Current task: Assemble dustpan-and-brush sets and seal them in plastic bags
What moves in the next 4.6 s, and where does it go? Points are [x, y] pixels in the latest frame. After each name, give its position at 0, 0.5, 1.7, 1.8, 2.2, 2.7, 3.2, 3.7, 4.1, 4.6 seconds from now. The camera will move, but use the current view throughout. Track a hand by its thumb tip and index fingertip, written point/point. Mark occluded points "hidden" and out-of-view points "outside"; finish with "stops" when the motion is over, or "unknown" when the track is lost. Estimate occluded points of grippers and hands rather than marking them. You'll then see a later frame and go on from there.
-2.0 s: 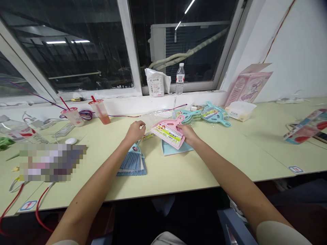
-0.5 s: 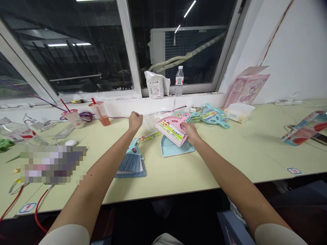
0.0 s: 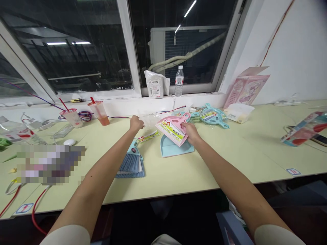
pink dustpan-and-brush set: [173, 129] [174, 129] [168, 128] [165, 129] [159, 133] [142, 125] [145, 129] [146, 132] [146, 133] [149, 135]
clear plastic bag: [152, 120] [150, 121] [162, 143] [162, 144] [159, 147] [157, 143] [179, 123] [180, 122] [177, 127] [171, 138]
left hand: [144, 124]/[139, 119] [142, 122]/[141, 122] [151, 133]/[150, 129] [153, 133]/[153, 129] [153, 134]/[153, 131] [138, 127]/[137, 123] [140, 131]/[139, 127] [140, 133]/[141, 129] [141, 133]/[139, 129] [145, 135]/[143, 130]
right hand: [180, 123]/[183, 124] [181, 123]/[184, 124] [176, 126]/[175, 125] [173, 126]/[173, 125] [169, 126]/[168, 130] [166, 136]/[171, 139] [190, 120]/[194, 121] [191, 120]/[194, 120] [186, 123]/[189, 121] [174, 130]/[170, 125]

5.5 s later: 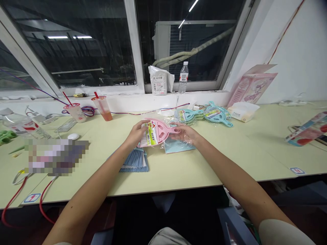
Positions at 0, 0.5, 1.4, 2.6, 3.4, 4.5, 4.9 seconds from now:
pink dustpan-and-brush set: [156, 132] [158, 134] [161, 131] [163, 131] [166, 127] [160, 124] [159, 123]
clear plastic bag: [170, 135] [169, 136] [167, 134] [165, 133] [163, 129] [159, 127] [158, 126]
left hand: [149, 128]/[151, 121] [151, 128]/[146, 122] [149, 126]/[150, 127] [148, 126]/[151, 126] [145, 126]/[144, 124] [150, 126]/[148, 127] [145, 124]/[142, 126]
right hand: [175, 129]/[171, 123] [174, 130]/[171, 124] [175, 126]/[172, 125] [178, 121]/[174, 127] [182, 124]/[186, 128] [173, 123]/[177, 129] [174, 122]/[177, 129]

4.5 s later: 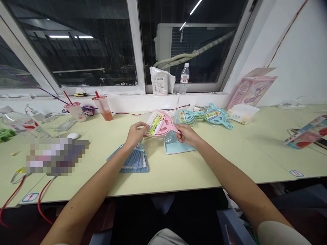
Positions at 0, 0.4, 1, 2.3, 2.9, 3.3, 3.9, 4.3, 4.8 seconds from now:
pink dustpan-and-brush set: [161, 125] [160, 124] [154, 128] [166, 143] [165, 146] [161, 147] [162, 147] [164, 147] [163, 145]
clear plastic bag: [160, 127] [159, 127] [153, 130] [166, 143] [165, 146] [163, 146] [164, 146] [165, 146] [164, 143]
left hand: [151, 126]/[148, 127] [146, 125]/[143, 126] [144, 124]/[142, 123] [153, 127]/[151, 127] [150, 130]/[153, 133] [159, 133]/[150, 134] [158, 133]/[150, 133] [159, 133]/[151, 133] [157, 131]/[148, 130]
right hand: [174, 124]/[177, 130] [174, 123]/[178, 130] [167, 129]/[169, 139] [178, 128]/[180, 126] [173, 133]/[180, 130] [169, 134]/[176, 130] [167, 133]/[176, 129] [165, 133]/[176, 124] [172, 131]/[175, 123]

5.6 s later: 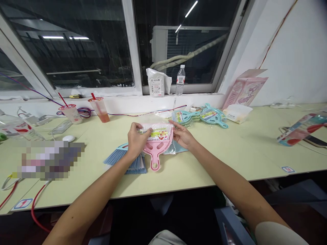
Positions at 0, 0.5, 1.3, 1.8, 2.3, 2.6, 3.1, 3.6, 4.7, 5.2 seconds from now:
pink dustpan-and-brush set: [158, 142] [160, 139] [161, 127] [166, 123] [206, 127] [205, 137] [203, 139] stops
clear plastic bag: [159, 140] [160, 137] [160, 128] [165, 124] [206, 127] [204, 138] [203, 141] stops
light blue dustpan: [177, 146] [177, 146] [177, 146] [177, 146] [177, 146] [177, 146] [177, 146] [174, 143] [162, 148] [165, 160]
light blue hand brush: [118, 155] [118, 155] [118, 155] [118, 155] [118, 155] [118, 155] [118, 155] [128, 154] [127, 141] [162, 146]
left hand: [151, 129]/[142, 129] [143, 127]/[146, 123] [141, 125]/[140, 123] [150, 129]/[147, 122] [168, 153]/[175, 149] [168, 153]/[172, 152] [161, 145]/[162, 147] [131, 141]/[132, 137] [128, 130]/[130, 129] [157, 129]/[157, 128]
right hand: [172, 130]/[169, 122] [175, 127]/[174, 119] [182, 119]/[177, 123] [178, 125]/[178, 125] [218, 124]/[222, 126] [214, 130]/[216, 131] [191, 127]/[190, 128] [183, 135]/[181, 135] [176, 131]/[174, 130] [170, 135]/[169, 133]

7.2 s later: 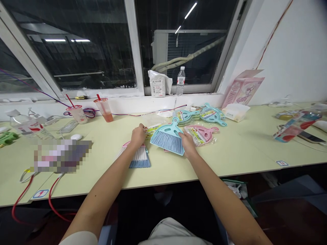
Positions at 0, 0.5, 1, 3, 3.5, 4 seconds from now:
light blue dustpan: [169, 137] [170, 137] [171, 136] [171, 134] [184, 126] [180, 129]
light blue hand brush: [168, 137] [169, 137] [170, 136] [170, 134] [183, 127] [179, 129]
yellow-green label card: [153, 129] [150, 125] [166, 136] [169, 135] [181, 128] [179, 130]
clear plastic bag: [154, 120] [154, 120] [154, 120] [154, 119] [157, 121] [158, 127]
left hand: [145, 131]/[146, 128] [147, 121]/[146, 120] [157, 127]/[154, 129] [147, 121]/[147, 121] [150, 126]/[151, 123] [151, 136]/[152, 135]

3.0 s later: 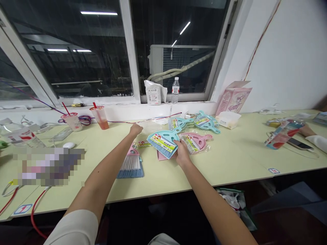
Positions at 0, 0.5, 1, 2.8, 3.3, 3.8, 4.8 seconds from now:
light blue dustpan: [165, 142] [178, 134] [174, 137] [148, 136] [146, 137] [142, 137] [155, 143]
light blue hand brush: [164, 142] [177, 135] [173, 137] [146, 136] [145, 137] [141, 137] [153, 143]
yellow-green label card: [163, 143] [175, 136] [173, 138] [141, 137] [140, 138] [136, 138] [150, 143]
clear plastic bag: [149, 127] [151, 130] [152, 135] [174, 146] [175, 144] [177, 143] [166, 145]
left hand: [142, 129]/[142, 128] [144, 134]/[145, 131] [145, 145]/[146, 143] [138, 135]/[137, 135] [136, 134]/[135, 136] [133, 133]/[133, 134] [146, 138]/[146, 137]
right hand: [173, 140]/[175, 139] [185, 137]/[188, 137] [182, 139]/[186, 138] [177, 144]/[180, 145] unknown

